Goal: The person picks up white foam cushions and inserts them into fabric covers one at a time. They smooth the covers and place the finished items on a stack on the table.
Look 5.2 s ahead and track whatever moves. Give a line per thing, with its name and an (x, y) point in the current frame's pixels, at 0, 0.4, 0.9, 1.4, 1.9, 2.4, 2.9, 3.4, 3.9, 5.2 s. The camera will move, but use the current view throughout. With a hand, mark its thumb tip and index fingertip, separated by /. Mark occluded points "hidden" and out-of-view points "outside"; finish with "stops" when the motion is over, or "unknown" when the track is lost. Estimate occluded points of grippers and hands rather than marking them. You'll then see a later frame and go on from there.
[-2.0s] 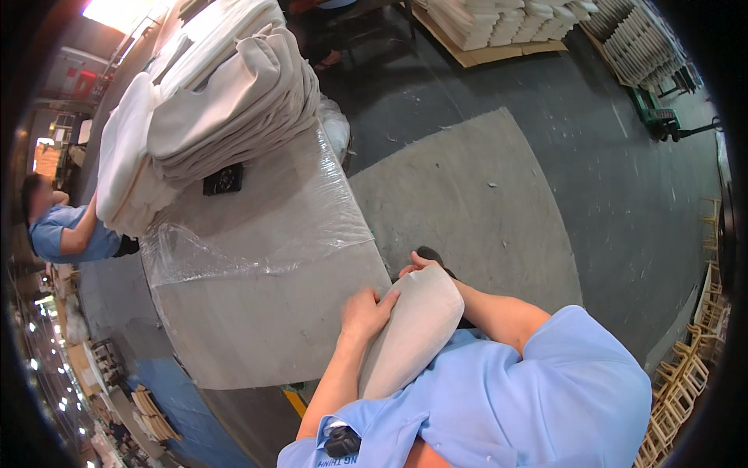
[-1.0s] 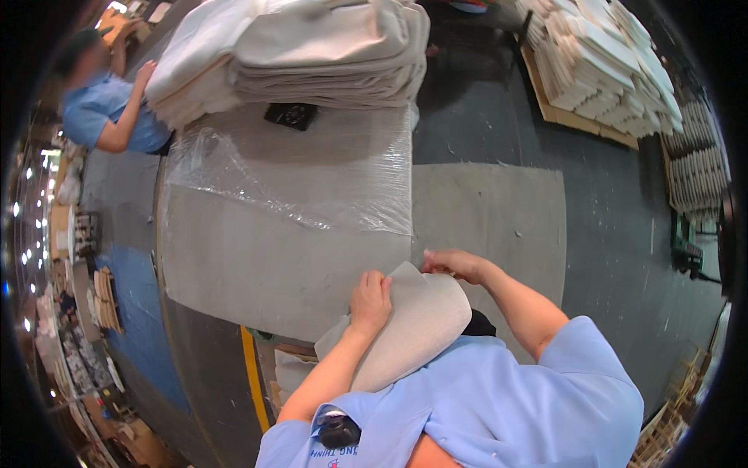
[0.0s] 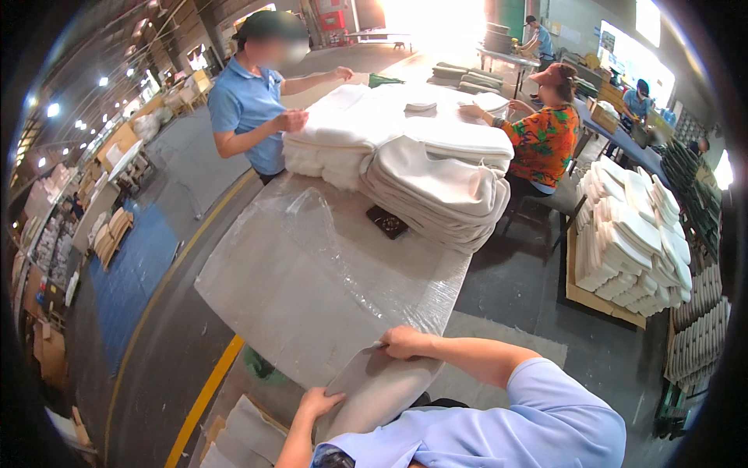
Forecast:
foam cushion in grey fabric cover: (376, 392) (377, 390) (389, 392) (383, 402) (383, 397) (378, 372) (347, 342) (371, 381) (389, 389) (386, 385)
left hand: (347, 391)/(337, 390) (340, 375)/(337, 383) (339, 374)/(338, 385) (328, 399)/(323, 410) (318, 400)/(307, 399) (317, 404)/(317, 399) (281, 389)/(316, 383) (347, 371)/(346, 374) (345, 367)/(342, 371) (325, 424)/(309, 425)
right hand: (377, 353)/(381, 348) (378, 350)/(390, 349) (373, 344)/(386, 348) (376, 344)/(384, 343) (380, 327)/(390, 330) (440, 314)/(445, 296) (414, 371)/(405, 338) (402, 383)/(368, 377) (395, 332)/(391, 324) (425, 327)/(442, 324)

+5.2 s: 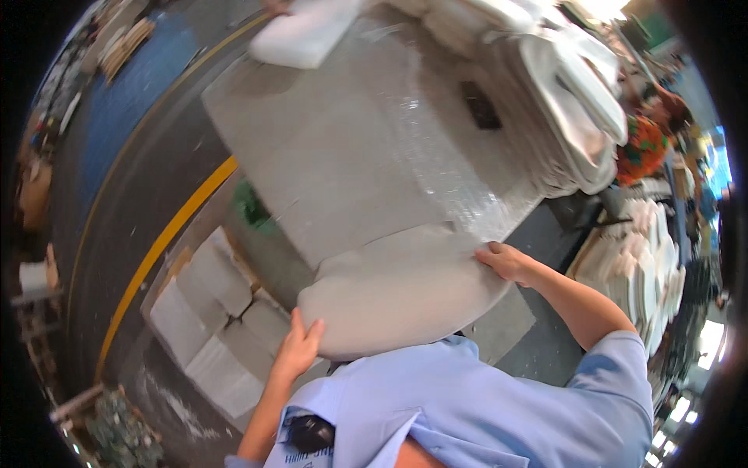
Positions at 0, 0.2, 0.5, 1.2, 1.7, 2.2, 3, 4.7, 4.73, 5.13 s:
foam cushion in grey fabric cover: (403, 295) (400, 298) (401, 301) (403, 304) (406, 305) (376, 253) (348, 253) (357, 263) (356, 264) (344, 245)
left hand: (316, 318)/(292, 307) (324, 317)/(296, 310) (319, 309)/(303, 314) (312, 294)/(317, 312) (305, 288)/(320, 300) (210, 190)/(247, 174) (291, 122)/(317, 137) (303, 162)/(308, 166) (304, 161)/(308, 167) (301, 116)/(318, 129)
right hand: (475, 250)/(485, 251) (473, 249)/(485, 253) (474, 249)/(487, 256) (472, 242)/(483, 256) (472, 234)/(473, 252) (521, 280)/(489, 269) (385, 246)/(374, 230) (318, 158)/(315, 158) (319, 159)/(316, 160) (392, 199)/(379, 183)

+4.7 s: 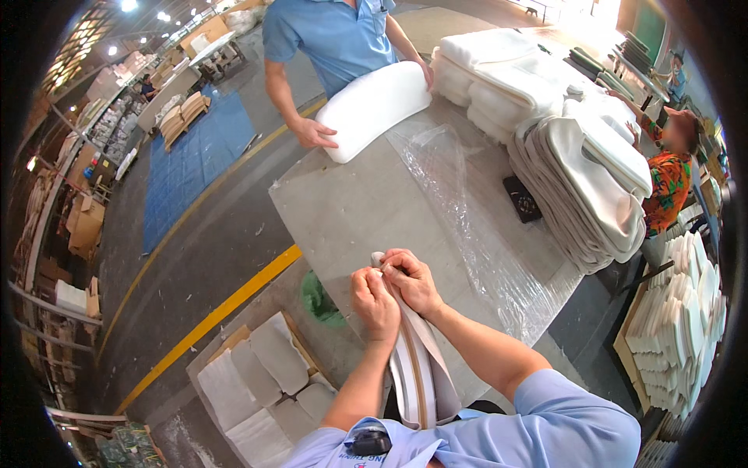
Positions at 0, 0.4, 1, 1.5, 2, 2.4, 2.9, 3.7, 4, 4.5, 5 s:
foam cushion in grey fabric cover: (417, 357) (406, 340) (440, 338) (452, 345) (484, 343) (485, 336) (484, 335) (483, 335) (488, 334) (491, 335) (478, 331)
left hand: (372, 270)/(375, 273) (367, 227)/(381, 238) (327, 264)/(345, 273) (378, 414)/(387, 388) (479, 332)/(479, 299) (516, 257)/(523, 240) (517, 248)/(523, 242) (515, 240)/(513, 241) (508, 247)/(510, 249) (512, 251)/(515, 253) (492, 250)/(497, 251)
right hand: (385, 267)/(382, 268) (448, 300)/(436, 285) (534, 352)/(504, 346) (560, 233)/(526, 238) (517, 272)/(528, 247) (531, 263)/(526, 261) (531, 251)/(525, 261) (517, 258)/(516, 262) (512, 273)/(514, 274) (540, 237)/(531, 243) (507, 239)/(499, 232)

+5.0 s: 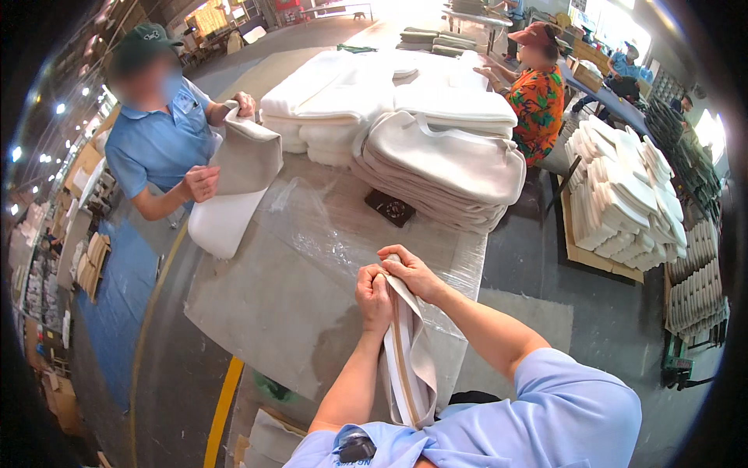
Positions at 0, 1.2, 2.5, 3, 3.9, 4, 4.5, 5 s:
foam cushion in grey fabric cover: (407, 349) (423, 359) (381, 409) (378, 398) (387, 383) (387, 381) (409, 357) (427, 354)
left hand: (378, 276)/(384, 273) (446, 398)/(374, 329) outside/(315, 464) (362, 448)/(316, 420) (367, 425)/(343, 413) (373, 427)/(351, 416) (405, 407)/(392, 397) (433, 351)/(403, 325)
right hand: (386, 259)/(379, 255) (422, 251)/(386, 283) (431, 309)/(422, 322) (402, 326)/(403, 324) (365, 306)/(360, 310) (360, 285)/(349, 303) (392, 242)/(386, 237) (400, 288)/(389, 252)

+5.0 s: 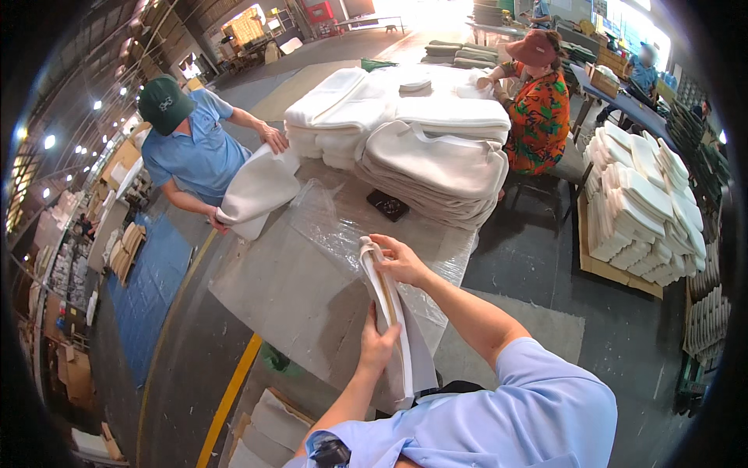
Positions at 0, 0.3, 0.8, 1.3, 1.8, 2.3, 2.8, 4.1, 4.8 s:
foam cushion in grey fabric cover: (395, 328) (396, 329) (392, 320) (388, 316) (373, 316) (369, 312) (368, 313) (378, 318) (384, 320)
left hand: (397, 323)/(376, 300) (361, 258)/(357, 248) (345, 244)/(351, 254) (348, 234)/(350, 238) (342, 237)/(341, 242) (365, 190)/(380, 198) (348, 209)/(363, 223) (363, 222)/(370, 217) (354, 307)/(372, 302)
right hand: (374, 266)/(368, 237) (370, 252)/(362, 237) (365, 251)/(361, 246) (356, 243)/(355, 240) (348, 243)/(343, 237) (342, 245)/(343, 245) (346, 248)/(346, 250) (362, 206)/(360, 211) (360, 233)/(369, 215)

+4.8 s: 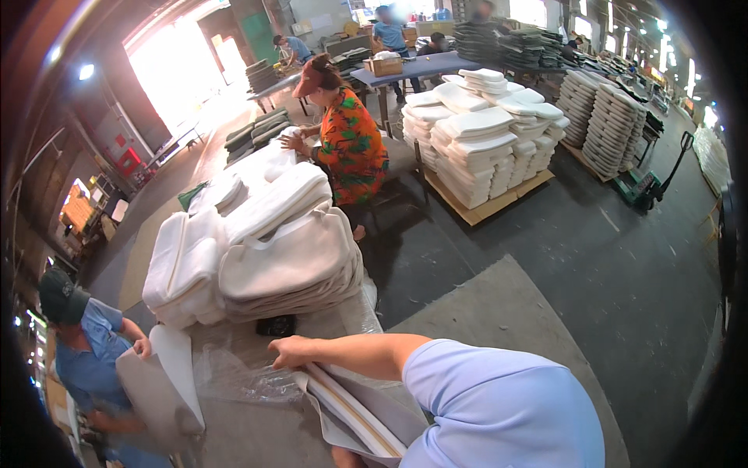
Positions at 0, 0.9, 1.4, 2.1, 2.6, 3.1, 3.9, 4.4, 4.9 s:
foam cushion in grey fabric cover: (356, 419) (359, 439) (382, 448) (399, 440) (406, 442) (408, 439) (401, 431) (386, 463) (391, 449)
left hand: (325, 430)/(333, 413) outside (392, 450)/(382, 449) (412, 465)/(398, 456) (381, 466)/(377, 458) outside (367, 439)/(363, 447) outside outside
right hand: (274, 371)/(269, 348) (334, 367)/(335, 382) (368, 414)/(369, 409) (397, 432)/(386, 421) (373, 421)/(370, 413) (378, 398)/(379, 382) (365, 400)/(364, 394) (420, 413)/(388, 414) (398, 371)/(376, 365)

